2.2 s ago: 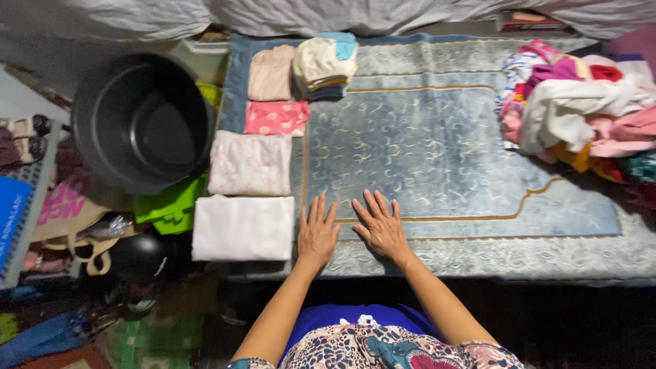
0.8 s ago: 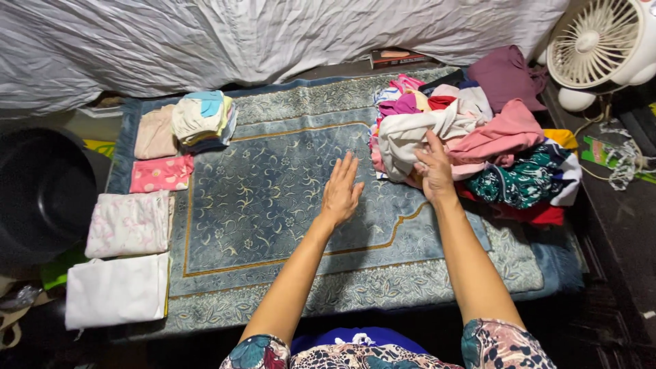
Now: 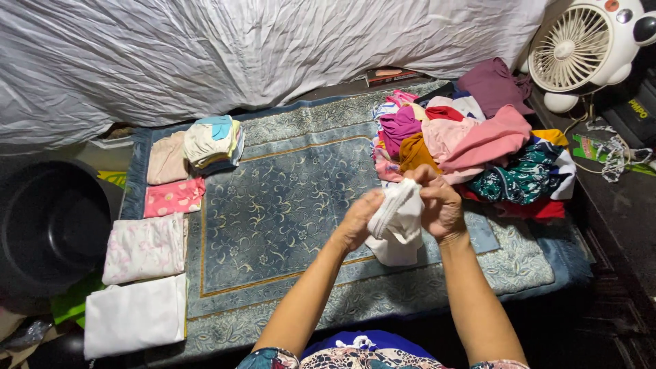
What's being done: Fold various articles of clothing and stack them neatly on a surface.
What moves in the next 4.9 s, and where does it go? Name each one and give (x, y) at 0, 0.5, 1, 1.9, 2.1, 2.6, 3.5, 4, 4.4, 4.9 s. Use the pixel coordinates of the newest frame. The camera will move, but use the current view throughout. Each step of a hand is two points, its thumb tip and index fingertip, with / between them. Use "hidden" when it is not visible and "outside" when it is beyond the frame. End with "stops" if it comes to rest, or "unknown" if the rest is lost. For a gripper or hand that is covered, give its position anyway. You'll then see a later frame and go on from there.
white tank top: (397, 220) (353, 208) (335, 215) (307, 242) (304, 260) (337, 241) (319, 242) (315, 242) (313, 238) (313, 221)
left hand: (381, 197)/(396, 196) (309, 184)/(296, 183) (275, 204)/(271, 195) (292, 212)/(278, 212) (300, 213)/(323, 226) (312, 235)/(313, 234) (254, 218)/(261, 222) (256, 232)/(263, 232) (244, 225)/(250, 224) (240, 197)/(235, 180)
right hand: (426, 190)/(420, 180) (398, 172)/(397, 170) (399, 171)/(397, 173) (347, 208)/(345, 206) (319, 225)/(312, 221) (376, 223)/(386, 218) (383, 201)/(389, 197) (357, 218)/(370, 205) (366, 198)/(370, 191) (366, 171)/(369, 153)

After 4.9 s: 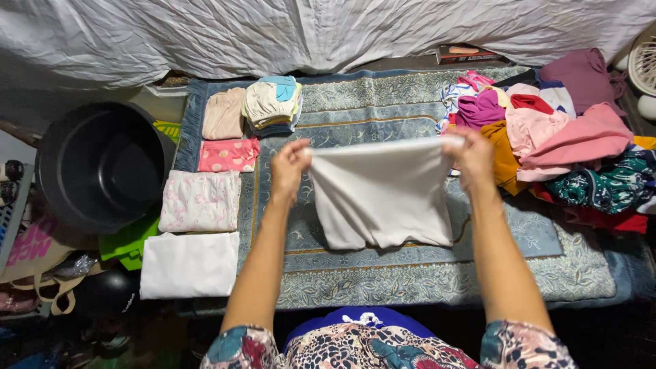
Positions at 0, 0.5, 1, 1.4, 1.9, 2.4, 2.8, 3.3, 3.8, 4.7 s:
white tank top: (380, 193) (368, 128) (366, 177) (368, 184) (368, 184) (368, 184) (368, 185) (374, 183) stops
left hand: (310, 158)/(307, 140) (311, 173)/(310, 166) (322, 231)/(322, 227) (325, 239)/(324, 236) (350, 236)/(343, 208) (353, 238)/(344, 208) (352, 238)/(343, 208) (361, 228)/(358, 200) (363, 208)/(348, 183) (356, 164)/(346, 144)
right hand: (443, 149)/(449, 131) (457, 158)/(457, 144) (438, 231)/(433, 222) (425, 228)/(424, 218) (416, 230)/(436, 210) (408, 228)/(407, 214) (436, 232)/(445, 228) (381, 214)/(385, 193) (389, 203)/(398, 182) (394, 156)/(396, 139)

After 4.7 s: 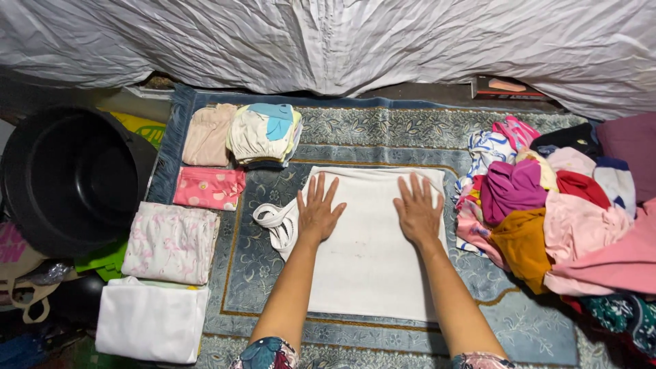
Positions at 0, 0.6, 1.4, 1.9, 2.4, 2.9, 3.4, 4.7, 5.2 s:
white tank top: (364, 241) (364, 241) (359, 232) (351, 235) (349, 235) (355, 232) (361, 231) (361, 231) (363, 236)
left hand: (345, 204)/(337, 177) (364, 196)/(360, 171) (261, 216)/(257, 205) (244, 220)/(249, 214) (257, 230)/(255, 226) (251, 232)/(243, 233) (306, 261)/(308, 236) (319, 312)/(316, 299) (309, 307)/(308, 302)
right hand: (392, 201)/(398, 178) (395, 192)/(405, 169) (347, 235)/(353, 209) (346, 235)/(351, 209) (324, 261)/(332, 234) (326, 262)/(331, 235) (323, 271)/(334, 241) (363, 321)/(365, 298) (419, 317)/(414, 302)

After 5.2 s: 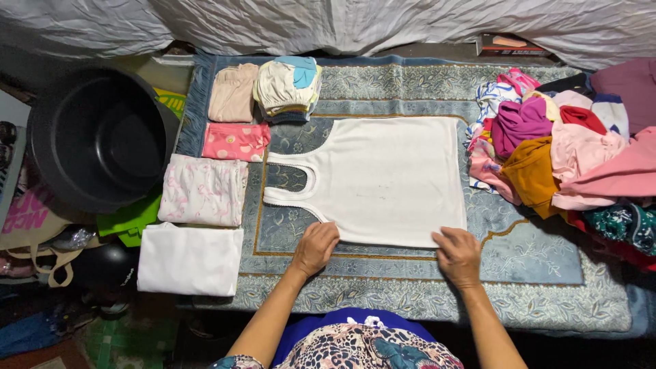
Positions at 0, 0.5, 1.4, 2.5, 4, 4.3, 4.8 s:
white tank top: (381, 182) (377, 166) (382, 162) (379, 167) (381, 179) stops
left hand: (337, 243)/(337, 238) (338, 180)/(331, 168) (357, 191)/(357, 169) (337, 130)/(341, 125) (373, 177)/(366, 152) stops
right hand: (437, 250)/(433, 235) (446, 186)/(452, 193) (443, 182)/(452, 164) (444, 128)/(442, 125) (427, 165)/(438, 148) (454, 146)/(461, 145) (432, 163)/(440, 143)

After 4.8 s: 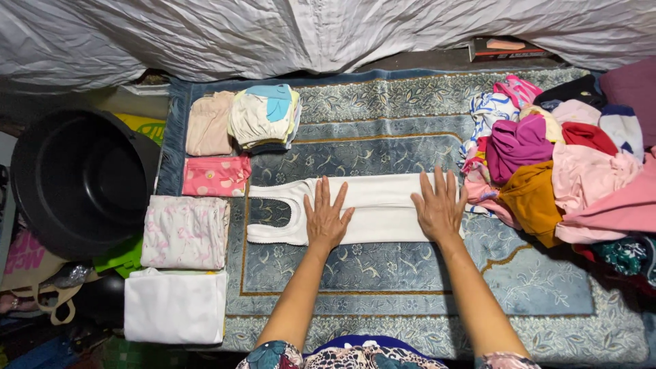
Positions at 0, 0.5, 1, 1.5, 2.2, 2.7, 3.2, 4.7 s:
white tank top: (364, 209) (359, 209) (325, 210) (301, 211) (297, 215) (311, 219) (409, 171) (405, 205)
left hand: (354, 208)/(346, 183) (332, 219)/(317, 191) (299, 197)/(325, 190) (260, 210)/(259, 194) (261, 212)/(256, 188) (334, 205)/(334, 195) (361, 173)/(376, 163) (377, 178)/(374, 176)
right hand: (420, 192)/(428, 170) (437, 197)/(458, 193) (344, 210)/(342, 200) (358, 205)/(358, 197) (336, 224)/(346, 227) (355, 234)/(360, 234) (446, 209)/(454, 202) (439, 190)/(443, 188)

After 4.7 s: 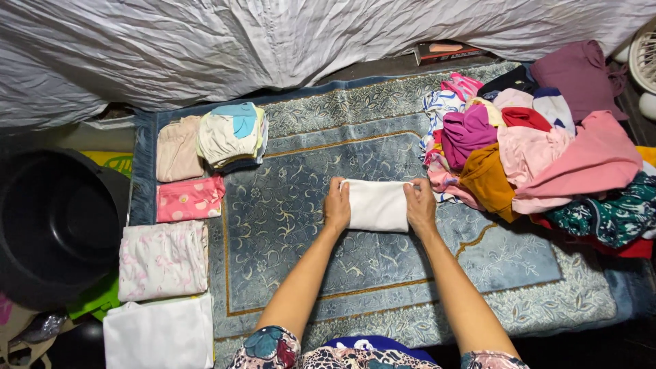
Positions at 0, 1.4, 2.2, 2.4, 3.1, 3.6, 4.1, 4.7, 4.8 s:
white tank top: (377, 205) (366, 234) (367, 236) (369, 217) (376, 209) stops
left hand: (347, 184)/(345, 183) (393, 293)/(390, 290) (336, 262)/(344, 254) (335, 232)/(340, 226) (344, 198)/(339, 196) (354, 195)/(343, 188) (345, 199)/(342, 182) (357, 208)/(339, 187) (357, 210)/(340, 197)
right hand: (405, 186)/(408, 184) (395, 240)/(401, 241) (398, 278)/(384, 265) (399, 242)/(396, 235) (405, 207)/(406, 208) (399, 206)/(409, 207) (406, 204)/(418, 199) (393, 210)/(411, 189) (396, 212)/(415, 197)

